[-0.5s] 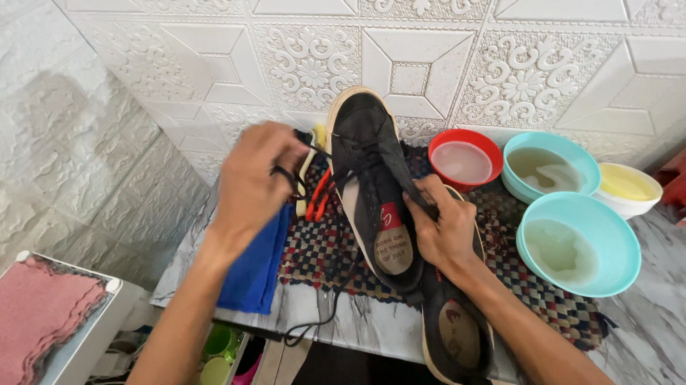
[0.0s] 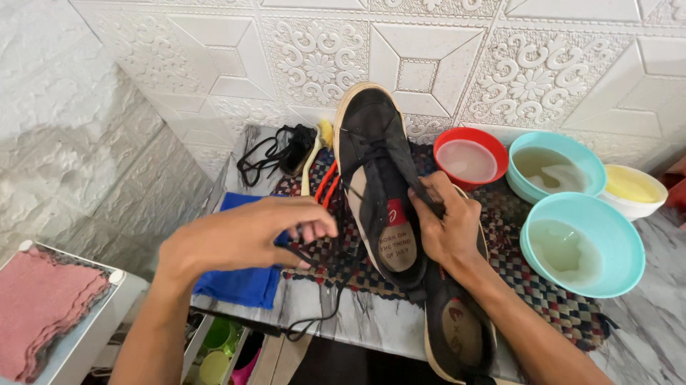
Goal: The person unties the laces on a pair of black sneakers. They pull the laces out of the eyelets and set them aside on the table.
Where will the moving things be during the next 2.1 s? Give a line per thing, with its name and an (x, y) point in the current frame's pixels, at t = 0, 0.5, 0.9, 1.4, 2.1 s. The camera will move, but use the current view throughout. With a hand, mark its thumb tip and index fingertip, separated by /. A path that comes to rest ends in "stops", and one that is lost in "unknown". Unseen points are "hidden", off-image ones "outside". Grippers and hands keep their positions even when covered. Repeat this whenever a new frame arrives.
black shoelace: (334, 262) (340, 257) (339, 256) (338, 255) (345, 249)
left hand: (309, 269)/(332, 245) (383, 146)/(381, 144) (371, 119)/(359, 124) (384, 108)/(377, 113) (403, 143)/(405, 141)

